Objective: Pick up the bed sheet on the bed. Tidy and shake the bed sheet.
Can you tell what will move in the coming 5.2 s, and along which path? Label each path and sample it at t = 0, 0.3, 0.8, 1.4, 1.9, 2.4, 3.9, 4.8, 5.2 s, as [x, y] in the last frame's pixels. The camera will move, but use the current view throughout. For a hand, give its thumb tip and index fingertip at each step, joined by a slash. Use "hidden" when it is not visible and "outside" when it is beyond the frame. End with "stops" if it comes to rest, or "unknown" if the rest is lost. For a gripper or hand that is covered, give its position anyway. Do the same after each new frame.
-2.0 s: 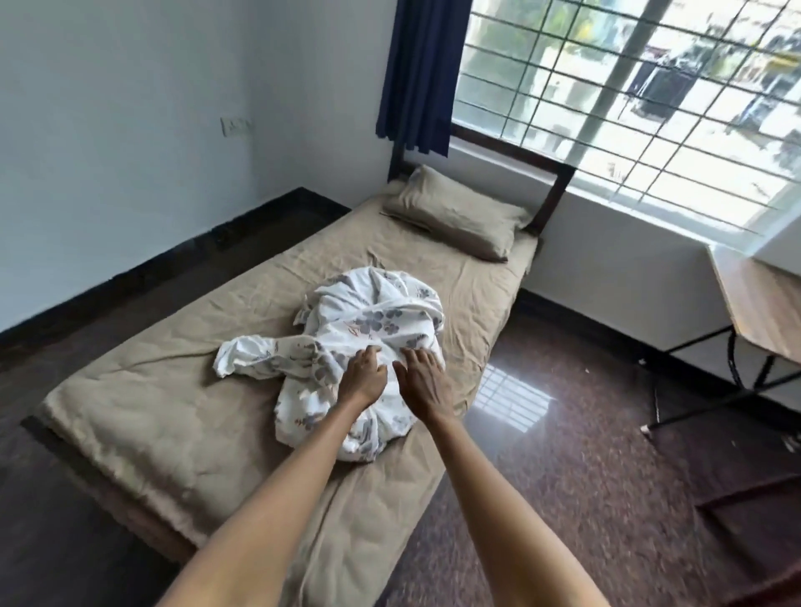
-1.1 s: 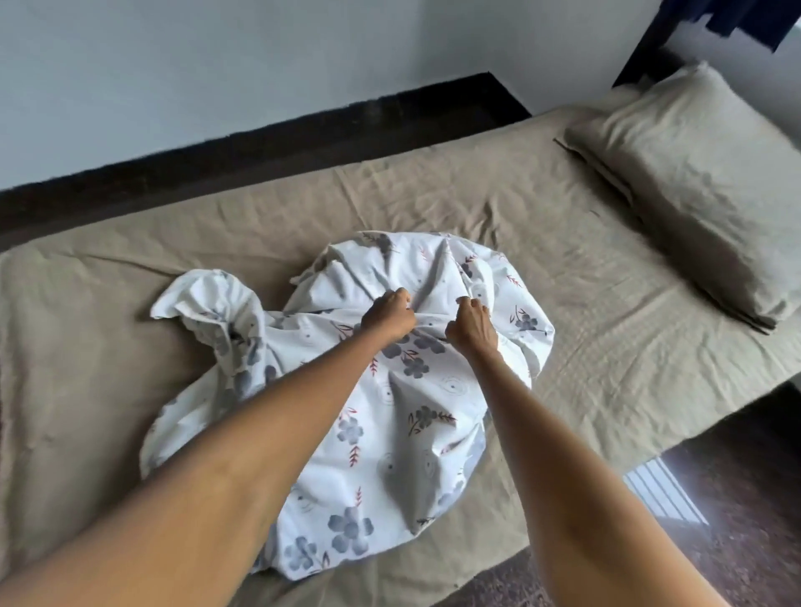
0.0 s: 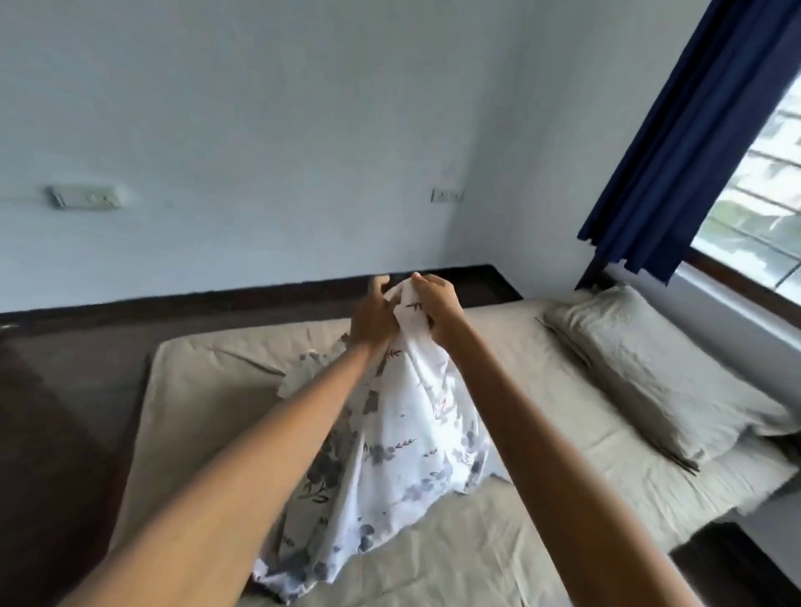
white floral bed sheet: [390, 444] [375, 443] [399, 420] [421, 365] [420, 342] [394, 320] [375, 307] [363, 290] [369, 293]
left hand: [398, 284]/[389, 284] [366, 255]/[339, 246] [363, 228]/[376, 238] [388, 216]/[369, 214] [406, 214]/[396, 213] [323, 160]/[323, 176] [393, 82]/[399, 76] [388, 50]/[399, 51] [272, 85]/[274, 105]
right hand: [411, 276]/[406, 289] [381, 211]/[372, 212] [412, 203]/[410, 206] [453, 212]/[446, 221] [440, 98]/[437, 96] [482, 56]/[470, 67] [446, 178]/[445, 178] [447, 153]/[439, 148] [468, 181]/[463, 194]

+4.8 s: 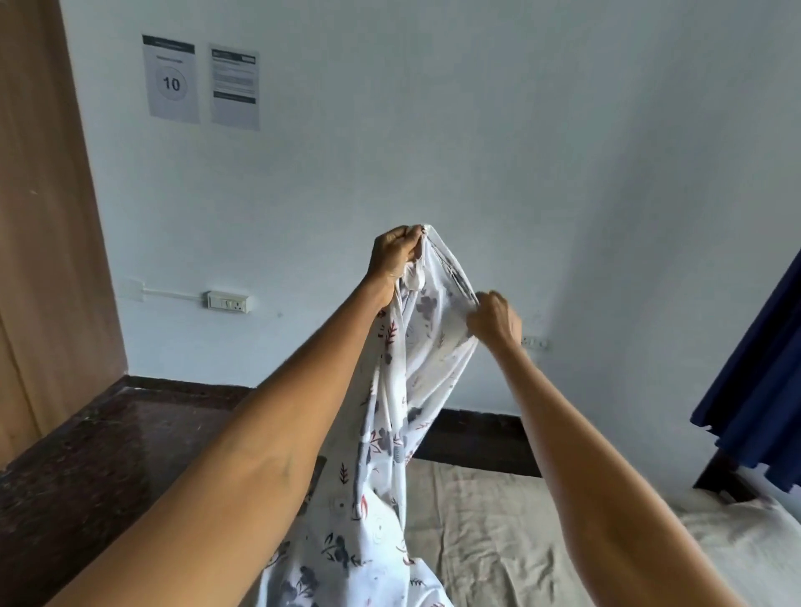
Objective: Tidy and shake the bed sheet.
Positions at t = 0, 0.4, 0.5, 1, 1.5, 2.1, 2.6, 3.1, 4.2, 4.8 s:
white floral bed sheet: [376, 438] [386, 442] [391, 444] [416, 446] [407, 478] [412, 496] [412, 515] [403, 534] [399, 483] [411, 445]
left hand: [421, 236]/[427, 238] [325, 254]/[327, 267] [348, 272]/[346, 285] [428, 292]/[421, 296] [405, 347]/[365, 323] [453, 374]/[446, 356] [441, 351]/[425, 365] [426, 348]/[409, 362] [377, 316]/[374, 326] [380, 337]/[362, 319]
right hand: [477, 318]/[473, 312] [503, 346]/[500, 357] [514, 312]/[504, 321] [490, 326]/[488, 314] [509, 364]/[509, 371] [468, 355]/[465, 369] [504, 377]/[492, 371] [475, 367]/[479, 357] [444, 346]/[450, 316] [486, 238]/[473, 252]

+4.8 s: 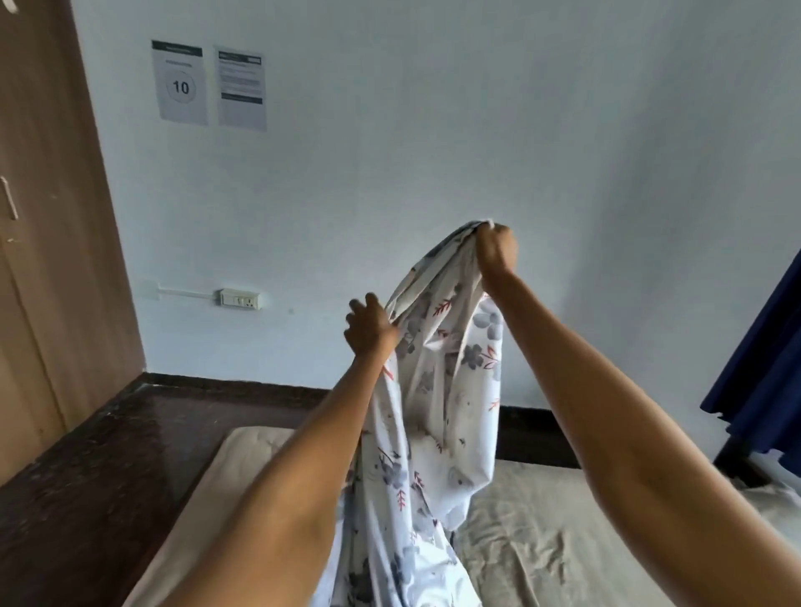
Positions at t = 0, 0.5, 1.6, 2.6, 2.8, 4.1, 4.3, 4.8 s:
white floral bed sheet: [419, 426] [423, 385] [432, 442] [423, 455] [417, 467] [412, 454] [416, 456] [418, 477]
left hand: [388, 324]/[370, 307] [418, 193]/[419, 202] [386, 280]/[390, 287] [395, 296]/[397, 303] [422, 297]/[433, 295] [383, 338]/[372, 314] [397, 319]/[391, 320] [397, 297]/[398, 303]
right hand: [488, 225]/[476, 240] [519, 219]/[521, 239] [486, 300]/[501, 305] [458, 336]/[481, 310] [434, 319]/[443, 318] [456, 296]/[462, 303] [489, 294]/[490, 306] [458, 334]/[471, 335]

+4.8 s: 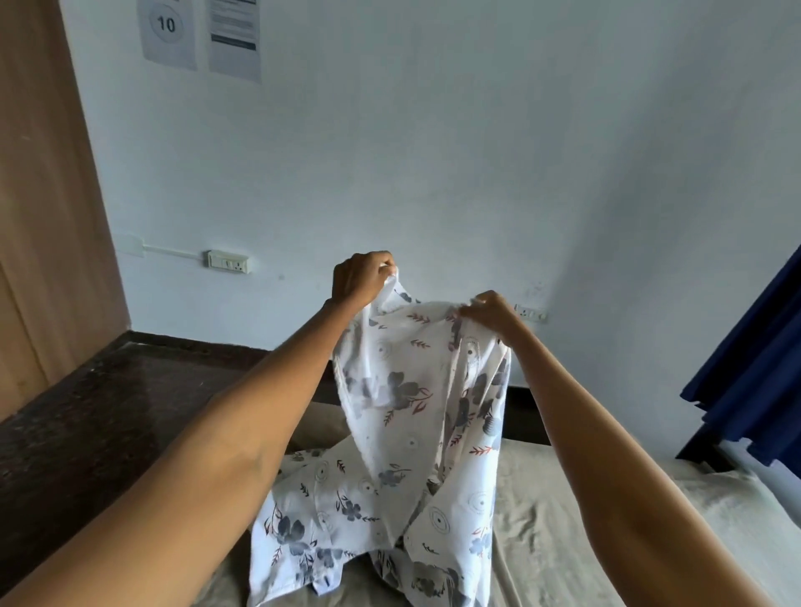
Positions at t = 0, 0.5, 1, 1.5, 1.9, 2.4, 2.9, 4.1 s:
white floral bed sheet: [400, 451] [406, 470] [409, 480] [407, 473] [408, 470] [415, 469] [389, 455] [382, 446]
left hand: [391, 268]/[391, 274] [417, 319]/[395, 315] [419, 314]/[408, 316] [412, 302]/[411, 299] [422, 311]/[412, 313] [433, 295]/[437, 302] [352, 235]/[350, 244] [356, 193]/[353, 202]
right hand: [451, 310]/[464, 312] [440, 319]/[446, 330] [451, 315]/[453, 314] [424, 313]/[415, 307] [439, 306]/[441, 312] [430, 294]/[440, 304] [399, 364]/[391, 362] [392, 340]/[403, 354]

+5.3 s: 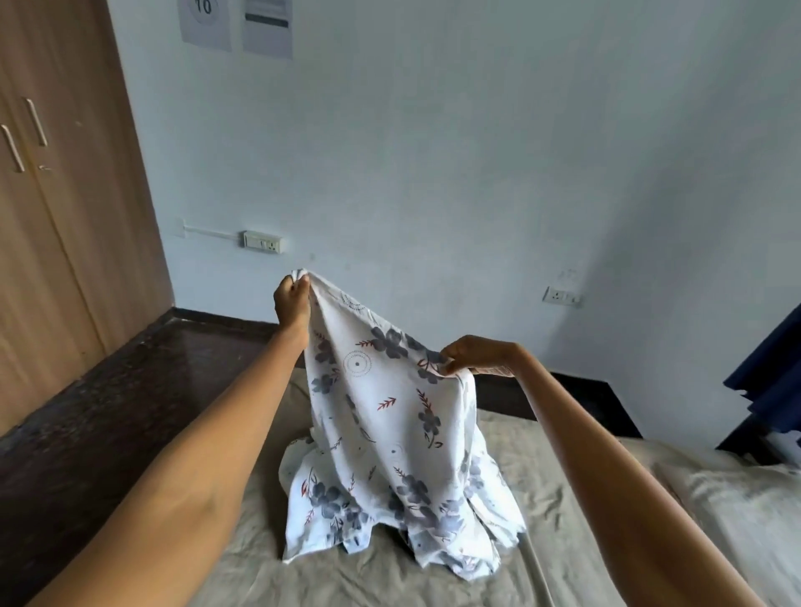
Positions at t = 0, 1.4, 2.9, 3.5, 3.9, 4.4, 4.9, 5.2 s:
white floral bed sheet: [394, 444] [409, 372] [426, 357] [436, 362] [428, 364] [377, 351] [383, 373] [379, 397]
left hand: [306, 280]/[305, 293] [426, 178]/[418, 174] [396, 300]/[393, 302] [430, 327]/[425, 323] [374, 315]/[365, 323] [303, 251]/[302, 261] [376, 226]/[368, 241] [384, 246]/[386, 253]
right hand: [445, 376]/[447, 376] [423, 179]/[421, 198] [463, 134]/[459, 162] [468, 136]/[464, 161] [496, 142]/[493, 160] [492, 147]/[489, 161] [406, 213]/[421, 212] [379, 272]/[382, 261]

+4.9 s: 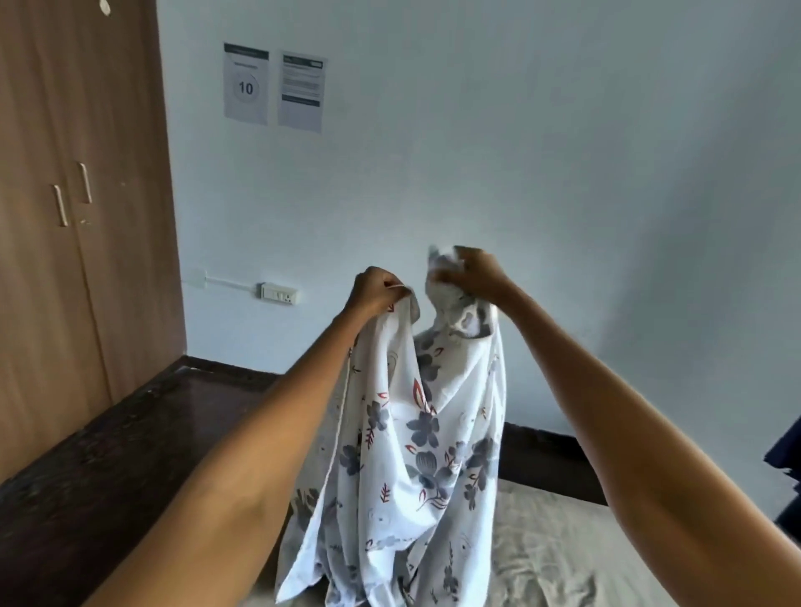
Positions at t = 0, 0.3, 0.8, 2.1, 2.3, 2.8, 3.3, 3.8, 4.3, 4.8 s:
white floral bed sheet: [407, 444] [402, 471] [399, 461] [438, 435] [440, 438] [432, 437] [442, 420] [458, 422] [441, 426] [425, 394]
left hand: [402, 292]/[395, 306] [410, 312]/[412, 318] [383, 346]/[376, 350] [411, 369]/[409, 361] [407, 366]/[409, 362] [370, 332]/[374, 335] [420, 351]/[404, 360] [428, 399]/[419, 406] [346, 368]/[348, 376] [365, 250]/[366, 261]
right hand: [434, 281]/[448, 280] [406, 337]/[407, 325] [410, 299]/[412, 297] [450, 269]/[447, 264] [448, 269]/[443, 263] [509, 281]/[510, 280] [499, 239]/[494, 239] [506, 238]/[499, 234] [531, 271]/[526, 271] [548, 284]/[548, 289]

